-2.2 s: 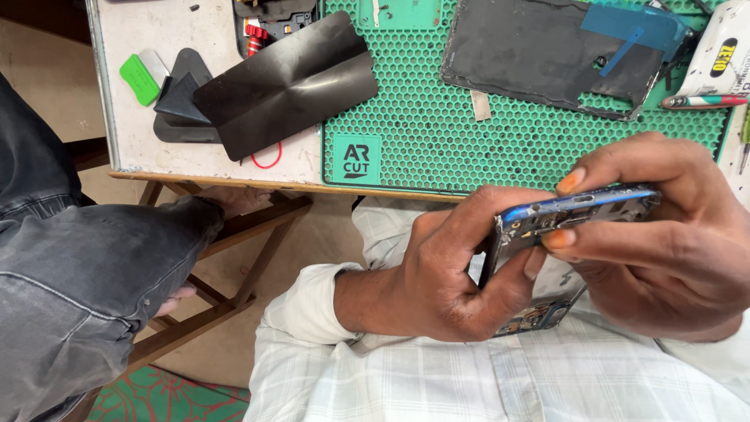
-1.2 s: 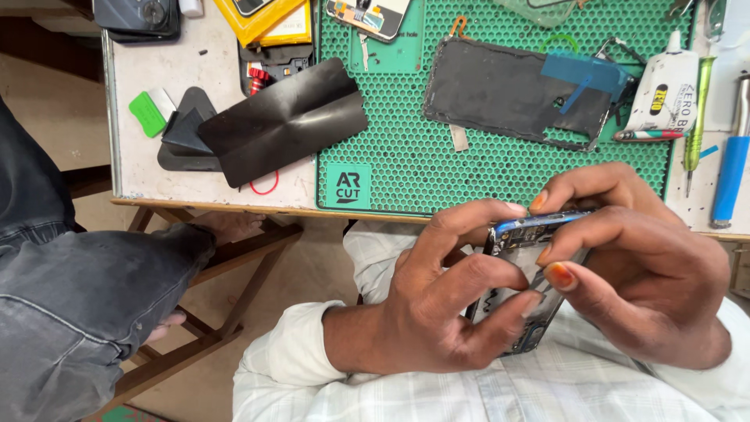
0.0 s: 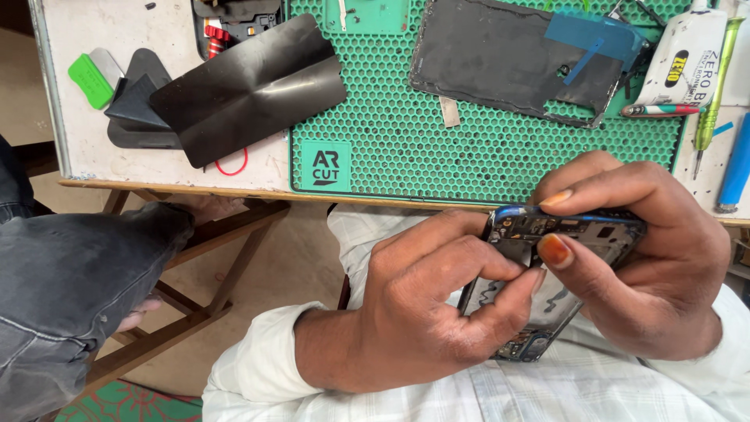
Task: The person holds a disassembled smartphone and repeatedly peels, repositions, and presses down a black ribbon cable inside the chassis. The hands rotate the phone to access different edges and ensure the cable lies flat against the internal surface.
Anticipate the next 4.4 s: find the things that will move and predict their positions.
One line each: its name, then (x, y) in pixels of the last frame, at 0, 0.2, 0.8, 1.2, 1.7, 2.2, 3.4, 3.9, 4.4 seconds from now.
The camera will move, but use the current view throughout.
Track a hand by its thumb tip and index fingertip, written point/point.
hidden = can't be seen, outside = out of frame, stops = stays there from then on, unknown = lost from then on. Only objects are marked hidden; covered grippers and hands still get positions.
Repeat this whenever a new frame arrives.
black ribbon cable: (530, 265) (529, 265) (523, 268) (521, 267) (491, 274) (492, 280) (498, 274) stops
left hand: (535, 279)/(504, 274) (532, 279)/(505, 269) (520, 281)/(499, 273) (525, 283)/(499, 267) (509, 264)/(505, 207) (524, 274)/(515, 207) (506, 281)/(513, 234) (502, 287)/(510, 243) (517, 279)/(510, 252)
right hand: (551, 240)/(564, 201) (552, 245)/(566, 203) (547, 250)/(562, 208) (543, 249)/(565, 209) (544, 249)/(562, 211) (549, 251)/(564, 211) (554, 227)/(578, 188) (551, 230)/(569, 187) (540, 249)/(557, 186)

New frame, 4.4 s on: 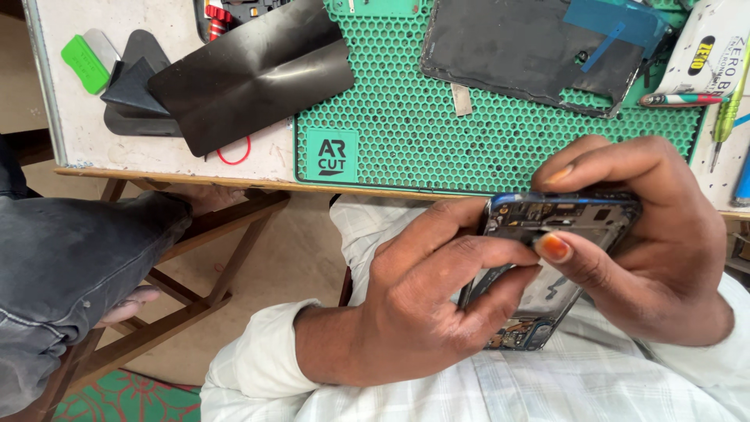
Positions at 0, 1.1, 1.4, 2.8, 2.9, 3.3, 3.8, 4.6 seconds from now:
disassembled blue smartphone chassis: (546, 267) (467, 205) (475, 206) (480, 180) (479, 179) (482, 182) (485, 181) (498, 163)
black ribbon cable: (511, 270) (465, 236) (459, 223) (523, 202) (521, 202) (523, 200) (527, 200) hidden
left hand: (528, 273)/(523, 245) (398, 267)/(458, 89) (423, 317)/(457, 103) (498, 300)/(411, 136) (497, 301)/(413, 134) (498, 308)/(419, 133) (495, 309)/(420, 135) (528, 271)/(434, 111)
right hand: (553, 242)/(571, 177) (460, 222)/(491, 174) (463, 235)/(485, 198) (503, 226)/(476, 207) (502, 234)/(474, 209) (504, 237)/(479, 210) (497, 234)/(476, 209) (463, 250)/(483, 193)

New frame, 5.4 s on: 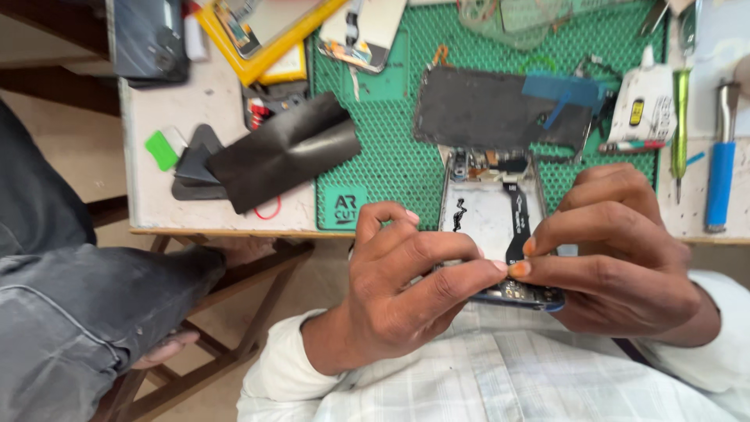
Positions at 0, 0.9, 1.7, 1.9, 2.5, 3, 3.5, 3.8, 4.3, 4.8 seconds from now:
disassembled blue smartphone chassis: (495, 225) (503, 237) (503, 232) (504, 234) (507, 236) (508, 233) (505, 232) (505, 228) (509, 216) (519, 213)
black ribbon cable: (519, 223) (531, 238) (527, 231) (529, 238) (531, 239) (533, 236) (530, 233) (530, 228) (532, 217) (537, 208)
left hand: (493, 273)/(500, 264) (515, 302)/(515, 287) (512, 293)/(505, 282) (506, 295)/(508, 281) (530, 308)/(534, 294) (523, 296)/(529, 289) (523, 295)/(529, 286) (516, 287)/(521, 275) (525, 274)/(533, 266) (538, 281)/(545, 265)
right hand: (509, 278)/(517, 263) (550, 330)/(551, 302) (524, 295)/(532, 295) (533, 297)/(553, 290) (549, 304)/(556, 301) (541, 311)/(555, 285) (543, 301)/(559, 285) (534, 307)/(596, 281) (521, 277)/(584, 250) (525, 261)/(584, 232)

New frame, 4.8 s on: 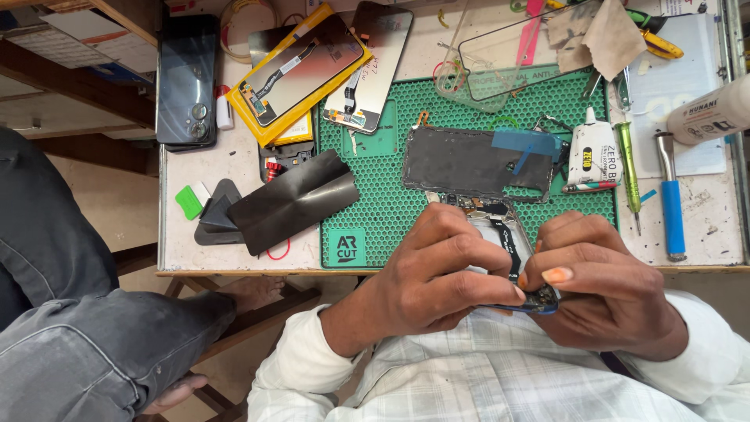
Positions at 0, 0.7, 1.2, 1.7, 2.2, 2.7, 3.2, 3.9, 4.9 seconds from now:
disassembled blue smartphone chassis: (495, 249) (495, 249) (493, 248) (491, 237) (439, 251) (491, 298) (501, 301) (503, 304) (465, 286)
black ribbon cable: (509, 244) (509, 243) (508, 244) (522, 239) (443, 299) (474, 320) hidden hidden (463, 318)
left hand: (517, 309)/(517, 293) (515, 306)/(518, 291) (504, 281)/(489, 286) (513, 328)/(419, 234) (403, 293)/(422, 189) (449, 291)/(481, 250) (463, 293)/(490, 266) (474, 298)/(494, 269) (416, 268)/(460, 232)
right hand: (507, 293)/(545, 262) (515, 293)/(557, 267) (523, 296)/(573, 282) (496, 309)/(577, 309) (426, 331)/(458, 317) (495, 270)/(488, 230) (497, 293)/(502, 251) (497, 302)/(500, 255) (467, 307)/(487, 289)

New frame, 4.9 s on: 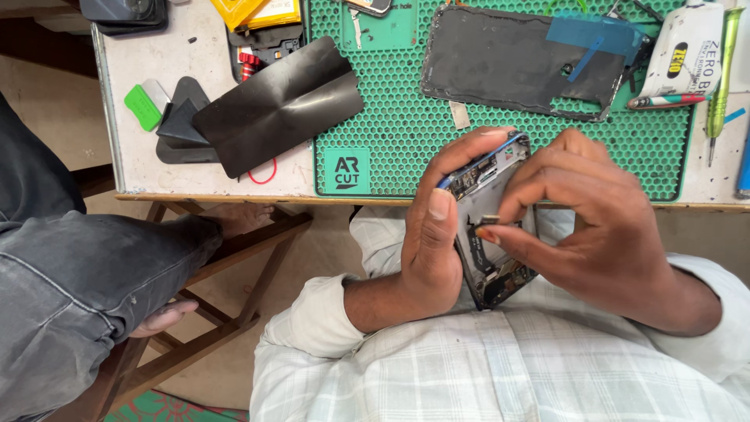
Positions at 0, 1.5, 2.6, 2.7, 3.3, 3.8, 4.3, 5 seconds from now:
disassembled blue smartphone chassis: (492, 218) (452, 256) (469, 268) (467, 268) (471, 271) (475, 278) (494, 285) (485, 276)
black ribbon cable: (480, 253) (578, 258) (557, 222) (557, 223) (551, 221) (552, 227) (566, 239) (591, 262)
left hand: (435, 194)/(490, 151) (326, 326)/(444, 203) (462, 292)/(439, 205) (450, 296)/(440, 209) (443, 323)/(444, 217) (414, 409)/(461, 234) (348, 254)/(492, 230) (371, 348)/(475, 196)
right hand: (486, 240)/(514, 221) (593, 260)/(554, 241) (569, 231)/(538, 221) (566, 231)/(538, 221) (559, 233)/(529, 220) (560, 242)/(537, 225) unknown

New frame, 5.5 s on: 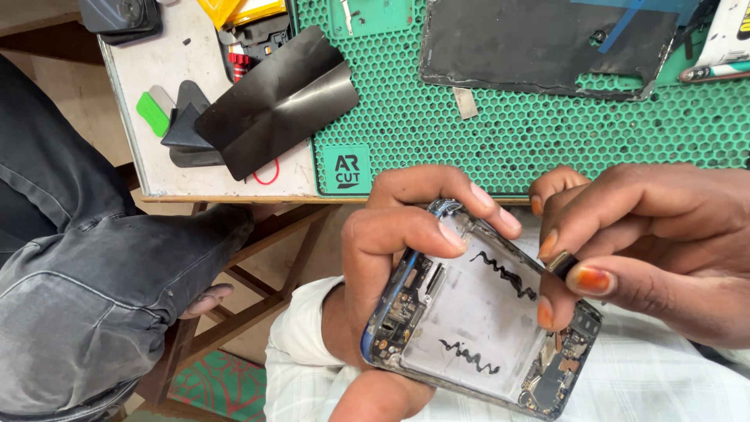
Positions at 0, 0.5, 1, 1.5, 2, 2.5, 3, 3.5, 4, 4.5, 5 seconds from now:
disassembled blue smartphone chassis: (480, 311) (510, 274) (515, 268) (495, 260) (489, 257) (488, 257) (490, 257) (492, 257) (496, 258) (497, 261) (503, 223)
black ribbon cable: (565, 266) (564, 296) (560, 286) (518, 285) (493, 291) (495, 293) (496, 293) (554, 272) (557, 286) (540, 288) (543, 248)
left hand: (506, 322)/(444, 246) outside/(450, 228) outside/(457, 249) outside/(445, 233) outside/(430, 240) outside/(430, 241) outside/(433, 240) outside/(436, 239) outside/(442, 242) outside/(445, 238) (545, 375)/(476, 205)
right hand: (580, 265)/(554, 251) (559, 292)/(557, 286) (544, 314)/(504, 306) (516, 276)/(503, 267) (505, 300)/(482, 279) (502, 299)/(481, 282) (524, 335)/(485, 286) (526, 336)/(490, 295) (578, 349)/(493, 309) (522, 326)/(473, 307) (517, 282)/(509, 242)

